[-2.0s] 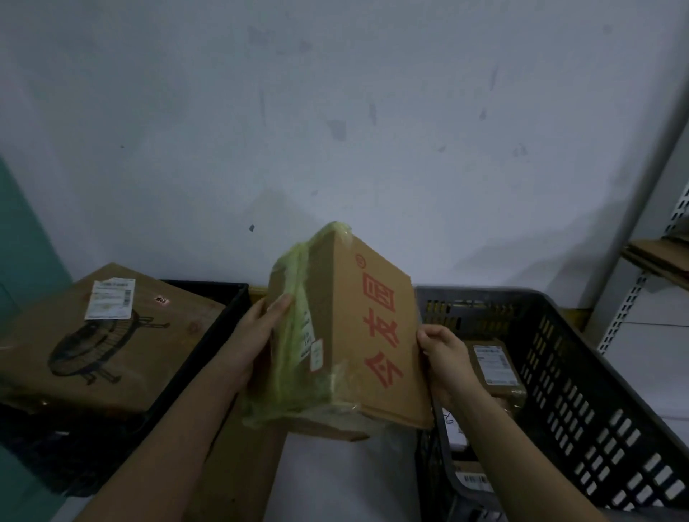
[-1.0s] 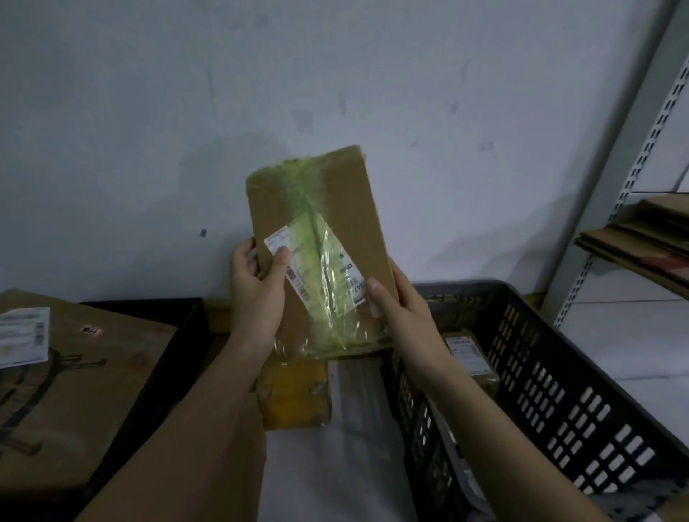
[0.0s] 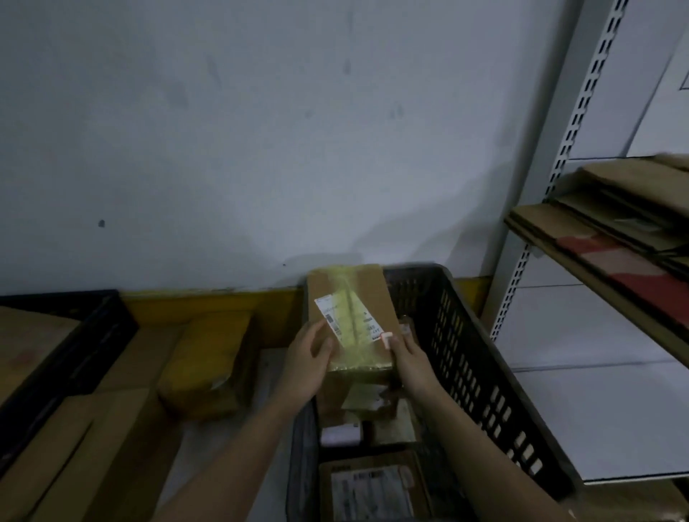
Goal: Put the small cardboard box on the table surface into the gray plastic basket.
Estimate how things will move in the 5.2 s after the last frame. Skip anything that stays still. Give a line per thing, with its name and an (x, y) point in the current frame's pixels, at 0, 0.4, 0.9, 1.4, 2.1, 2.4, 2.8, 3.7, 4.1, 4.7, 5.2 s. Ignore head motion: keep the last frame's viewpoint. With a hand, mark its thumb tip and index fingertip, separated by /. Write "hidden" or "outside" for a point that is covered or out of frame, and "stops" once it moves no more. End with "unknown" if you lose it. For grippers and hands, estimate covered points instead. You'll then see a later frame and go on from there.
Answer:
taped cardboard box with two white labels: (91, 457) (91, 457) (91, 457) (91, 457) (91, 457) (54, 491) (77, 502) outside (134, 493) (47, 440) (125, 341)
left hand: (330, 335)/(328, 314) (325, 318)/(328, 307) (335, 324)/(329, 310) (285, 298)/(281, 287) (57, 414)/(56, 404) (58, 454)/(47, 435) (77, 459)/(45, 436) (85, 509)/(107, 498) (56, 488)/(71, 480) (22, 432)/outside outside
right hand: (393, 331)/(386, 332) (388, 323)/(382, 326) (391, 323)/(395, 323) (351, 269)/(350, 268) (132, 375)/(146, 366) (88, 425)/(144, 402) (125, 442)/(147, 448) (199, 499)/(212, 497) (210, 458)/(216, 455) (100, 446)/(153, 398) (234, 363)/(219, 358)

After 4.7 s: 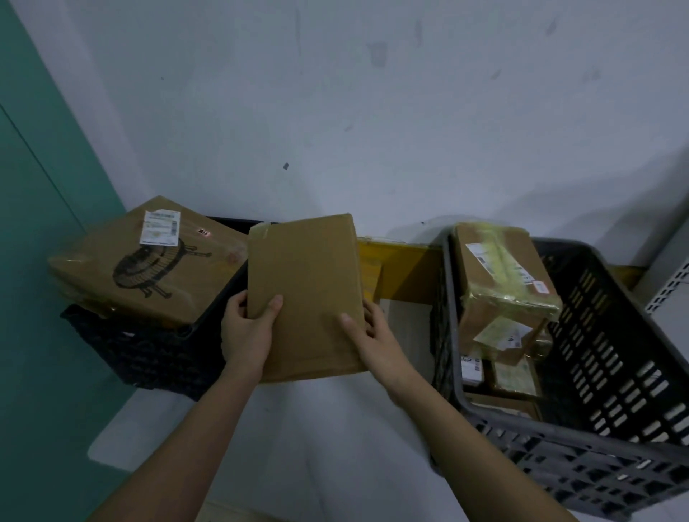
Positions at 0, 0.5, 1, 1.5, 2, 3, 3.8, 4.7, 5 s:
taped cardboard box with two white labels: (307, 298) (345, 248) (339, 257) (363, 189) (647, 167) (612, 282) (585, 286) (593, 288) (593, 288)
left hand: (278, 294)/(252, 290) (259, 248)/(257, 242) (275, 258)/(292, 256) (315, 210)/(318, 194) (477, 221)/(483, 202) (483, 326)/(501, 296) (512, 317)/(517, 281) (416, 287)/(405, 281) (338, 299)/(333, 295)
right hand: (342, 310)/(358, 293) (416, 282)/(401, 277) (400, 275)/(404, 266) (400, 227)/(414, 202) outside (688, 269)/(687, 280) (561, 323)/(568, 270) (452, 274)/(446, 274) (380, 284)/(378, 294)

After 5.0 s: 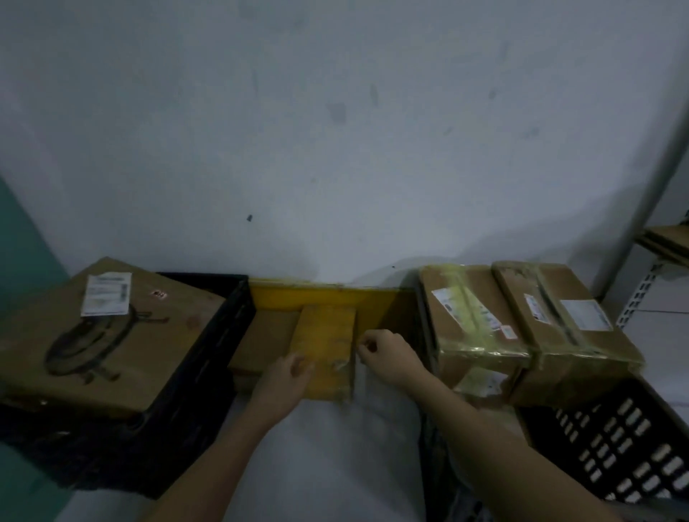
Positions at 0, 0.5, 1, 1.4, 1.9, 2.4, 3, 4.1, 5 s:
yellow tape-wrapped box: (324, 350) (324, 350) (324, 348) (327, 310) (323, 306) (354, 347) (325, 337) (334, 312) (552, 382)
left hand: (314, 364)/(308, 358) (293, 349)/(285, 344) (305, 357)/(299, 351) (309, 312)/(291, 314) (247, 293)/(303, 313) (315, 406)/(303, 316) (301, 347)/(280, 303) (277, 325)/(266, 294) (466, 369)/(474, 362)
right hand: (358, 344)/(356, 356) (341, 344)/(353, 348) (341, 351)/(341, 356) (350, 324)/(358, 316) (397, 347)/(380, 306) (422, 306)/(376, 330) (381, 350)/(356, 325) (361, 341)/(413, 297) (654, 400)/(657, 392)

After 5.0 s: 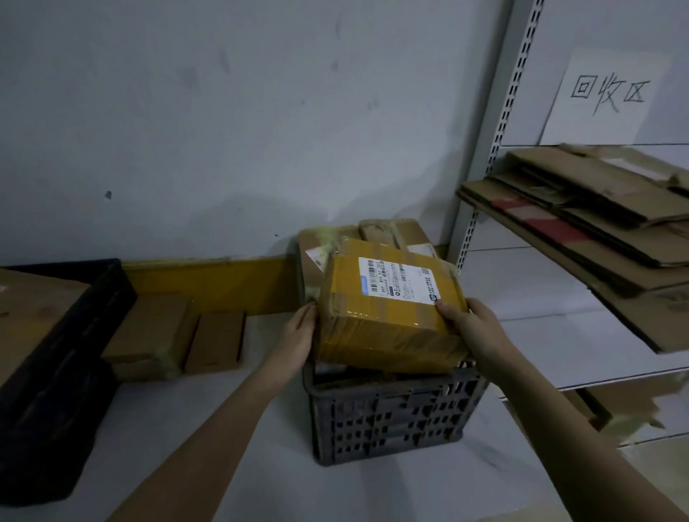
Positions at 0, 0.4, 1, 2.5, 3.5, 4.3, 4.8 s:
yellow tape-wrapped box: (390, 307) (375, 319) (376, 315) (382, 361) stops
worn cardboard box with blue-and-white label: (151, 336) (151, 336) (151, 336) (151, 336) (159, 334) (184, 324) (187, 318)
left hand: (310, 302)/(322, 297) (309, 316)/(326, 312) (315, 311)/(327, 315) (261, 361)/(253, 347) (129, 345)/(101, 343) (135, 324)/(124, 300) (173, 321)/(123, 270)
right hand: (436, 299)/(448, 297) (413, 299)/(427, 304) (413, 288)/(431, 287) (323, 321)/(317, 311) (164, 337)/(178, 340) (218, 305)/(216, 310) (249, 268)/(243, 283)

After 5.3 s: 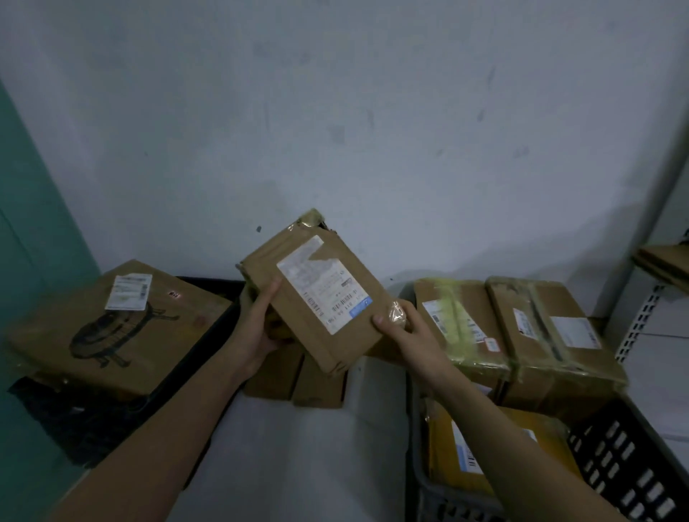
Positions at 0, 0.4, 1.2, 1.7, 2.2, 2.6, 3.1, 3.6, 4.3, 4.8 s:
worn cardboard box with blue-and-white label: (321, 293) (335, 296) (388, 344) (523, 403) (506, 418) (494, 419) (502, 420) (523, 435) stops
left hand: (280, 277)/(270, 275) (275, 270)/(276, 271) (356, 341)/(372, 294) (477, 353)/(500, 343) (507, 398)/(496, 371) (493, 422)/(485, 386) (452, 387)/(460, 375) (313, 362)/(310, 352) (296, 397)/(296, 386) (305, 395)/(305, 387)
right hand: (374, 318)/(377, 304) (386, 306)/(391, 299) (441, 309)/(435, 295) (612, 373)/(601, 378) (597, 423)/(605, 435) (573, 429)/(586, 445) (593, 378)/(589, 400) (354, 323)/(355, 326) (335, 395)/(349, 395) (342, 386)/(345, 385)

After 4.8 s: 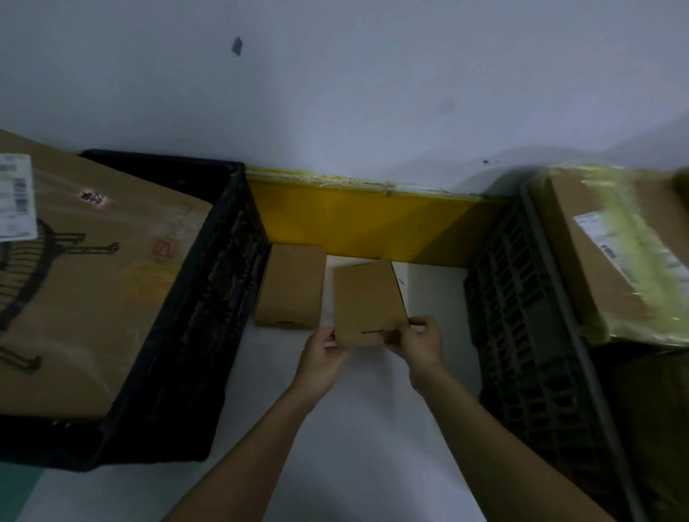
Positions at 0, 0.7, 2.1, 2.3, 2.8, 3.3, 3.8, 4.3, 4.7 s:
small flat cardboard box with red stickers: (368, 303) (380, 314) (629, 189) (641, 235) (635, 199) (613, 227) (608, 226) stops
left hand: (352, 342)/(349, 328) (369, 361)/(358, 326) outside/(574, 259) outside/(682, 315) outside outside outside (306, 325)/(295, 304) (261, 340)/(249, 321)
right hand: (401, 324)/(406, 324) (480, 347)/(482, 312) outside outside outside outside outside (393, 277)/(389, 269) (327, 337)/(320, 340)

